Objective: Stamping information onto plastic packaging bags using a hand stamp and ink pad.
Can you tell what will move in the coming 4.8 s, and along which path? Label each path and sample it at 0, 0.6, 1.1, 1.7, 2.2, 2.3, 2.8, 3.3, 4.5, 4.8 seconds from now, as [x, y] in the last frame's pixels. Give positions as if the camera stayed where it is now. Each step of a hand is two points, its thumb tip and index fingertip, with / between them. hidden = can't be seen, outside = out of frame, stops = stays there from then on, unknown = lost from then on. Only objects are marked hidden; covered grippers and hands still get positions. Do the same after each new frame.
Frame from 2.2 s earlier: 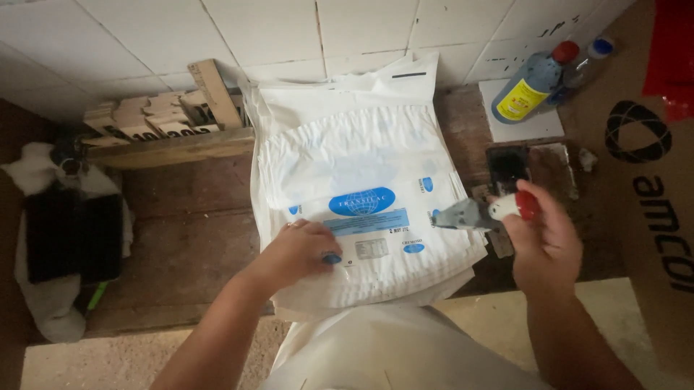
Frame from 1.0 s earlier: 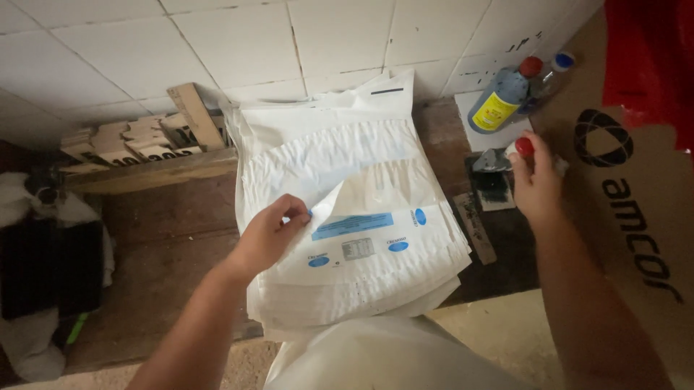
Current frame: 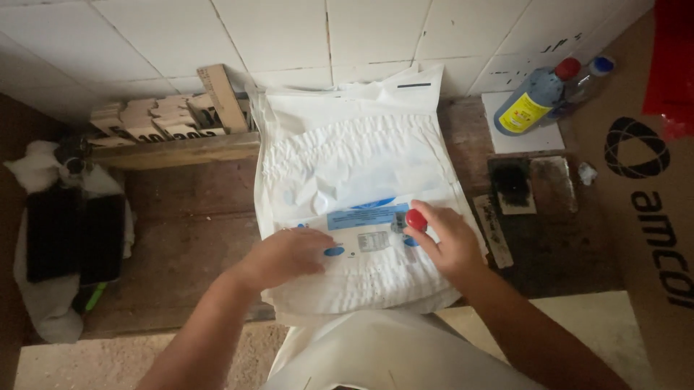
hand stamp with red-topped white handle: [408, 221] [508, 219] [433, 239] [435, 201] [491, 217] [471, 224] [406, 210] [468, 227] [399, 230] [433, 193]
left hand: [322, 265]/[335, 246] [342, 250]/[345, 248] [333, 222]/[336, 215] [346, 267]/[363, 255] [350, 240]/[352, 242] [345, 229]/[347, 226] [346, 265]/[357, 252] [343, 232]/[348, 227] [307, 157]/[301, 131] [330, 267]/[345, 243]
right hand: [407, 230]/[412, 204] [535, 228]/[546, 196] [437, 259]/[446, 230] [446, 209]/[456, 177] [517, 222]/[526, 192] [494, 227]/[499, 196] [404, 211]/[409, 184] [494, 231]/[492, 199] [397, 239]/[402, 216] [440, 195]/[450, 165]

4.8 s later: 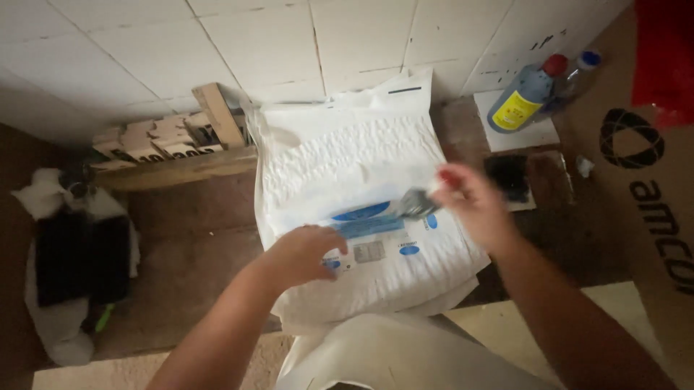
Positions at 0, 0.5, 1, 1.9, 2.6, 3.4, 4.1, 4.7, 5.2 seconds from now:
hand stamp with red-topped white handle: [429, 196] [542, 160] [522, 156] [399, 234] [486, 224] [417, 227] [409, 253] [462, 222] [425, 246]
left hand: [333, 276]/[346, 251] [330, 261]/[328, 262] [316, 208]/[320, 208] [317, 283]/[329, 267] [352, 274]/[354, 271] [346, 293]/[365, 276] [345, 260]/[346, 254] [352, 280]/[355, 274] [277, 158]/[257, 130]
right hand: [437, 198]/[445, 167] [553, 162]/[565, 137] [524, 157]/[540, 134] [399, 247]/[401, 222] [505, 235]/[516, 200] [419, 241]/[423, 212] [410, 265]/[414, 238] [474, 234]/[483, 199] [424, 261]/[431, 231]

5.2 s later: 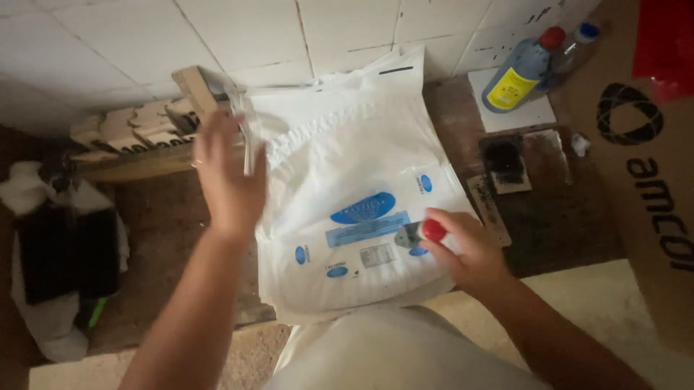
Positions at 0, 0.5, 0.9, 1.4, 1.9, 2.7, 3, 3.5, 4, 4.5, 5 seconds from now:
hand stamp with red-topped white handle: [420, 232] [459, 191] [412, 239] [490, 163] [526, 136] [441, 223] [408, 242] [510, 220] [434, 243] [476, 203] [520, 223]
left hand: [264, 145]/[241, 115] [326, 264]/[333, 259] [269, 180]/[253, 165] [304, 296]/[319, 270] [311, 247]/[308, 246] [323, 271]/[324, 252] [314, 303]/[328, 267] [314, 260]/[319, 254] [276, 205]/[276, 202] [324, 281]/[325, 278] [326, 271]/[326, 272]
right hand: [419, 246]/[425, 216] [475, 193]/[484, 163] [412, 257]/[415, 231] [502, 170]/[516, 137] [535, 140]/[546, 113] [451, 228]/[452, 197] [405, 252]/[412, 230] [528, 228]/[547, 193] [436, 257]/[440, 229] [499, 203]/[506, 172] [537, 226]/[552, 192]

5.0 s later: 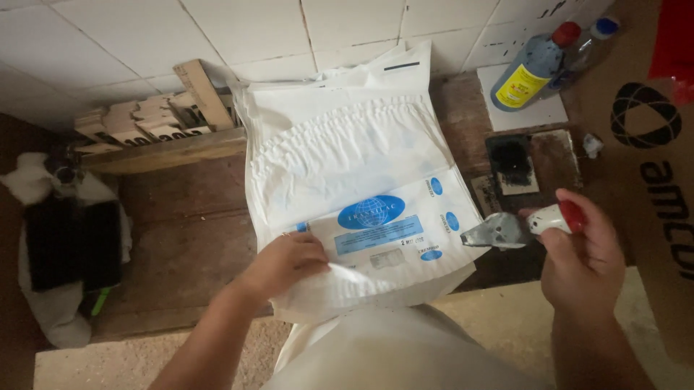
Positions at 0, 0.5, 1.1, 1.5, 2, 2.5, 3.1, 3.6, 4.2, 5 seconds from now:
hand stamp with red-topped white handle: [524, 225] [418, 224] [488, 188] [413, 221] [538, 133] [527, 139] [468, 187] [449, 203] [469, 233] [442, 159]
left hand: [325, 267]/[325, 268] [260, 174]/[234, 162] [328, 246]/[334, 240] [295, 184]/[262, 156] [328, 276]/[333, 264] [313, 222]/[318, 219] [324, 258]/[333, 239] [328, 270]/[331, 258] [311, 224]/[317, 222] [338, 247]/[342, 234]
right hand: [542, 229]/[559, 194] [418, 233]/[426, 205] [510, 187]/[518, 155] [413, 230]/[417, 205] [547, 138]/[574, 106] [529, 140]/[549, 114] [482, 187]/[491, 156] [461, 213]/[470, 177] [483, 247]/[497, 205] [453, 160]/[464, 132]

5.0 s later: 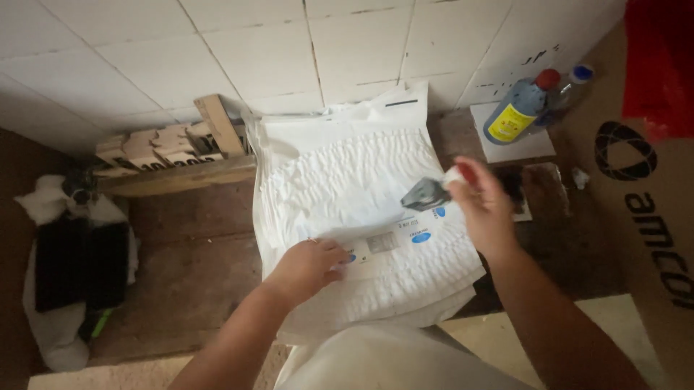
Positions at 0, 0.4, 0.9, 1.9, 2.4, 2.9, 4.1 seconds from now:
hand stamp with red-topped white handle: [439, 188] [480, 207] [502, 211] [444, 183] [434, 211] [429, 185] [484, 176]
left hand: [341, 272]/[345, 259] [340, 258]/[337, 261] [347, 261]/[348, 263] [354, 251]/[355, 245] [344, 219]/[345, 217] [362, 264]/[359, 249] [349, 248]/[343, 208]
right hand: [450, 190]/[459, 164] [497, 212]/[508, 182] [523, 216]/[536, 187] [458, 176]/[467, 148] [441, 218]/[452, 183] [433, 184]/[443, 155] [493, 178]/[514, 149]

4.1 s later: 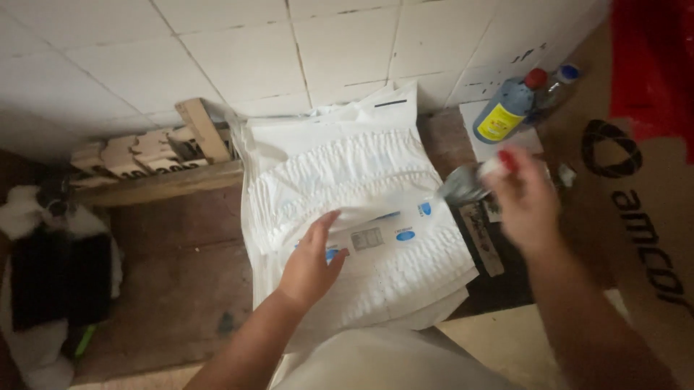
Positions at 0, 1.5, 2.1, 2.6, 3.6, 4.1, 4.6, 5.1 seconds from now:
hand stamp with red-topped white handle: [477, 178] [428, 194] [397, 220] [451, 212] [456, 226] [406, 221] [535, 164] [512, 166]
left hand: [343, 253]/[335, 212] [350, 264]/[355, 251] [350, 244]/[351, 232] [347, 248]/[349, 246] [342, 241]/[343, 241] [378, 284]/[386, 271] [349, 275]/[344, 278] [330, 224]/[320, 201]
right hand: [486, 179]/[506, 150] [439, 195]/[448, 165] [398, 227]/[401, 200] [463, 215]/[474, 179] [472, 228]/[479, 195] [407, 225]/[409, 197] [541, 167]/[558, 141] [513, 172]/[529, 146]

